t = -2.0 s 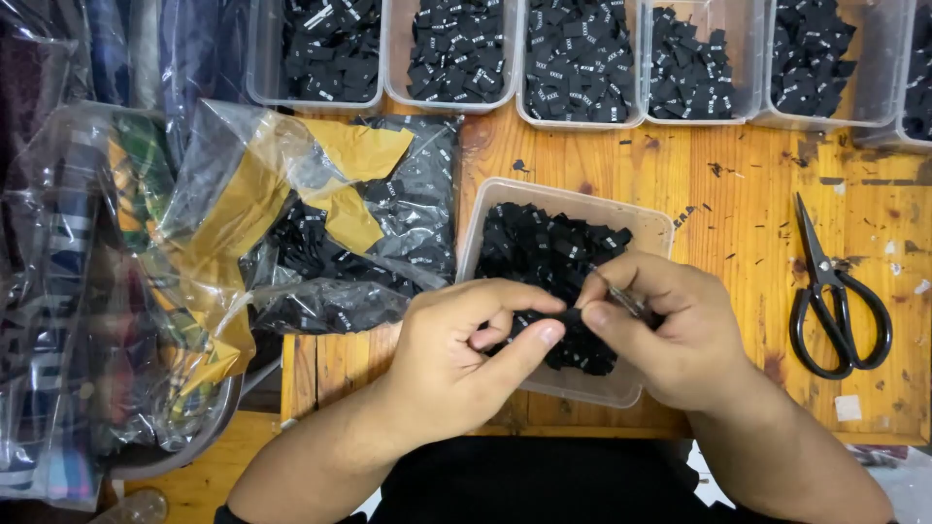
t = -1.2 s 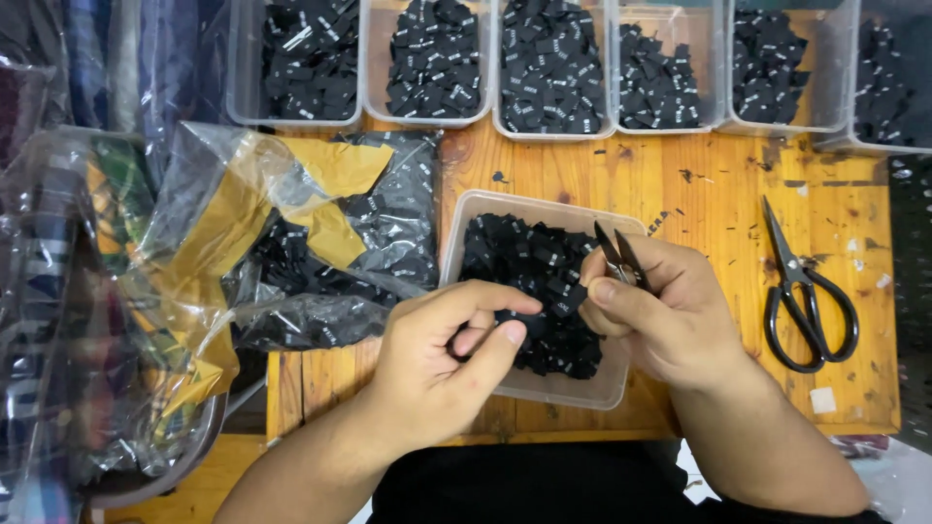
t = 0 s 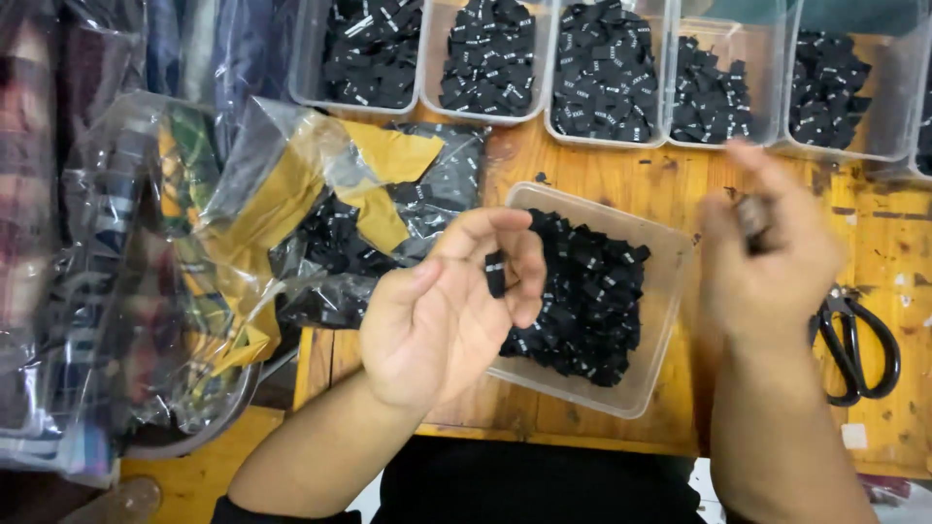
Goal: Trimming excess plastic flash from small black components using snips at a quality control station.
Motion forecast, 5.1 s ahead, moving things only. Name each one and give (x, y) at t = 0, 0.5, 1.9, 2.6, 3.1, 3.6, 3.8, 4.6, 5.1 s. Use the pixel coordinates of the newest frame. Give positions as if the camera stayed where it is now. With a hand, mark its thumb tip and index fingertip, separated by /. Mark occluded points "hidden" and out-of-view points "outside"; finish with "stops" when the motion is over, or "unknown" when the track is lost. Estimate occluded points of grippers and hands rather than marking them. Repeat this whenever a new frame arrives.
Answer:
small metal thread snips: (753, 221) (584, 345) (653, 301) (653, 303) (636, 310) (623, 318) (617, 320) (633, 317) (632, 319)
small black size label: (495, 272) hidden (582, 311) (575, 309) (561, 310) (545, 303) (546, 300) (562, 313) (567, 315)
left hand: (432, 267)/(520, 227) (478, 317)/(575, 223) (561, 316)/(564, 284) (549, 304)/(547, 282) (563, 322)/(551, 282) (544, 309)/(537, 279) (549, 310)/(541, 276) (568, 325)/(564, 295) (572, 326)/(568, 299)
right hand: (715, 191)/(736, 153) (546, 348)/(546, 320) (608, 309)/(588, 301) (604, 315)/(590, 298) (588, 316)/(579, 309) (581, 326)/(574, 312) (577, 335)/(568, 314) (588, 319)/(586, 313) (587, 321)/(587, 318)

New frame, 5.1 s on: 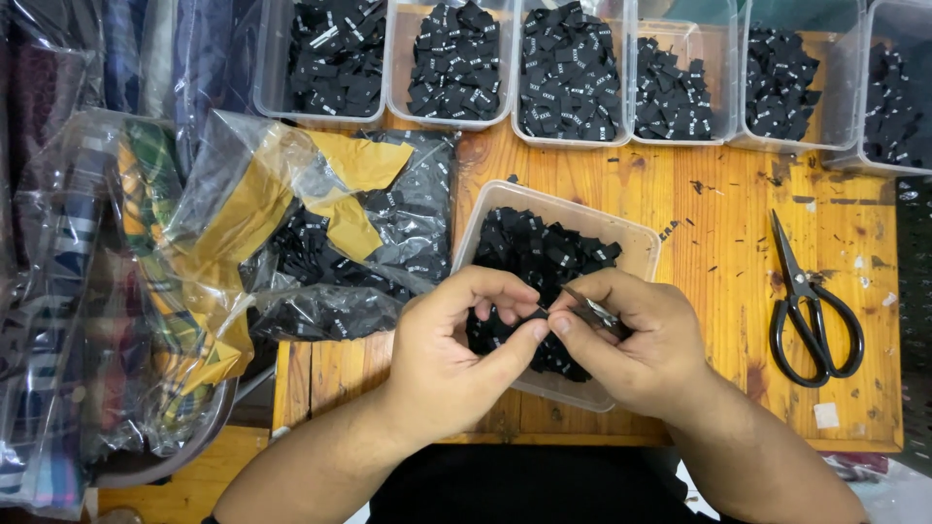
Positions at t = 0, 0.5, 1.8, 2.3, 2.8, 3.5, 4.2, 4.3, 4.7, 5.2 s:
small metal thread snips: (600, 314) (597, 311) (588, 308) (584, 307) stops

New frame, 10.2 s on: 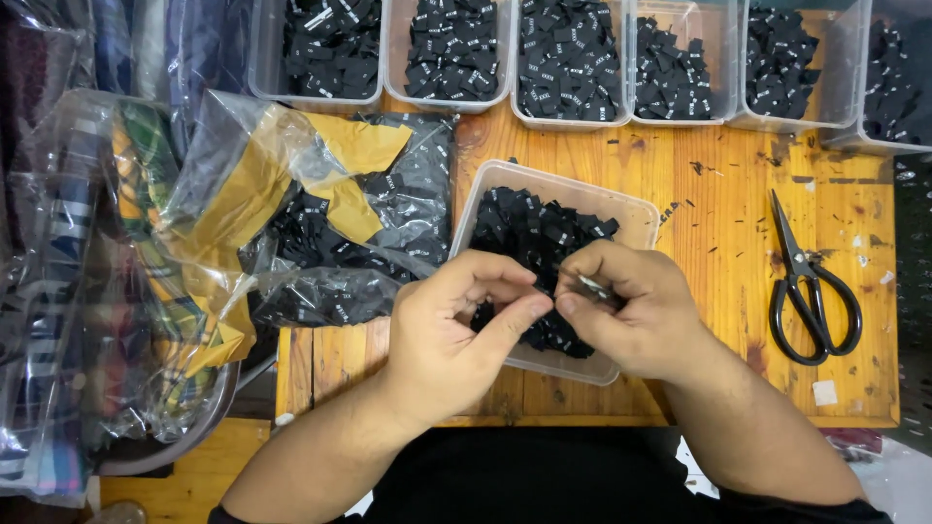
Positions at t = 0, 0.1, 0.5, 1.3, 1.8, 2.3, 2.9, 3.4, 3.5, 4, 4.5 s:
small metal thread snips: (596, 290) (606, 277) (607, 268) (589, 274) (585, 291) (580, 295) (575, 293) (575, 295) (575, 295) (575, 297) (586, 295)
small black size label: (548, 294) (545, 300) (549, 297) (528, 286) (514, 279) stops
left hand: (545, 303)/(530, 280) (522, 288)/(530, 277) (534, 301)/(532, 273) (527, 286)/(538, 278) (515, 283)/(522, 272) (519, 288)/(525, 275) stops
right hand: (561, 298)/(567, 302) (572, 282)/(574, 287) (573, 274)/(578, 284) (591, 289)/(567, 259) (571, 313)/(565, 271) (562, 317)/(558, 275) (557, 313)/(556, 273) (557, 314)/(560, 275) (556, 317)/(559, 275) (555, 317)/(561, 277) (564, 314)/(566, 273)

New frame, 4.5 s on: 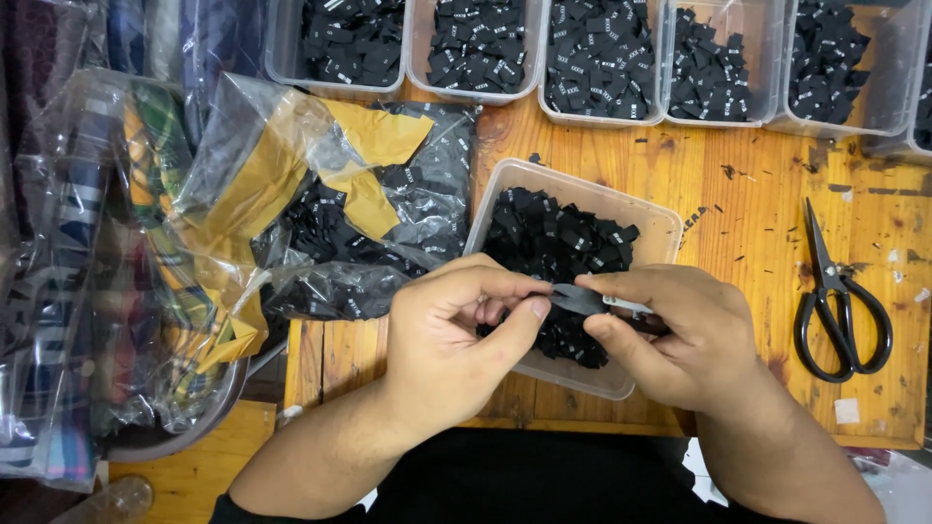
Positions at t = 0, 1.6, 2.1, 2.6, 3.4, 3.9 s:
small metal thread snips: (612, 304) (738, 233) (822, 220) (825, 221) (834, 228) (680, 244)
left hand: (544, 297)/(548, 291) (370, 110)/(388, 127) unknown
right hand: (587, 323)/(590, 279) (736, 249)/(741, 210) (845, 239)/(797, 205) (853, 238)/(800, 201) (887, 236)/(812, 190) (638, 259)/(645, 224)

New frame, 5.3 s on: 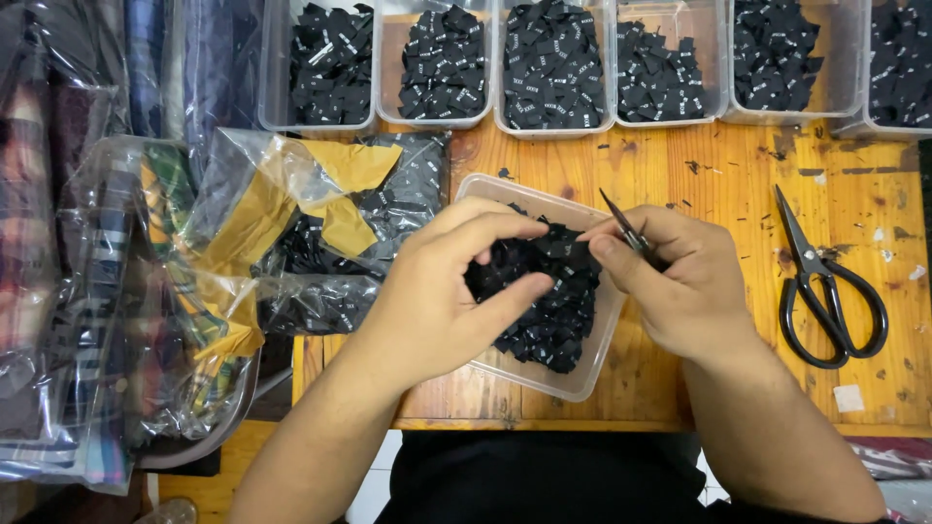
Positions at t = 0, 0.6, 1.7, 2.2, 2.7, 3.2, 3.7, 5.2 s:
small metal thread snips: (632, 233) (636, 235) (613, 264) (583, 264) (572, 266) (568, 266) (569, 266) (585, 258)
left hand: (541, 278)/(546, 235) (561, 267)/(560, 277) (525, 259)/(513, 261) (510, 251)/(515, 242) (512, 255)/(517, 250) (516, 258)/(518, 250) (514, 257)/(517, 243) (511, 256)/(509, 215)
right hand: (596, 241)/(587, 241) (600, 237)/(592, 238) (585, 269)/(572, 245) (581, 275)/(557, 251) (567, 281)/(546, 256) (559, 282)/(542, 256) (561, 277)/(545, 254) (572, 278)/(561, 242)

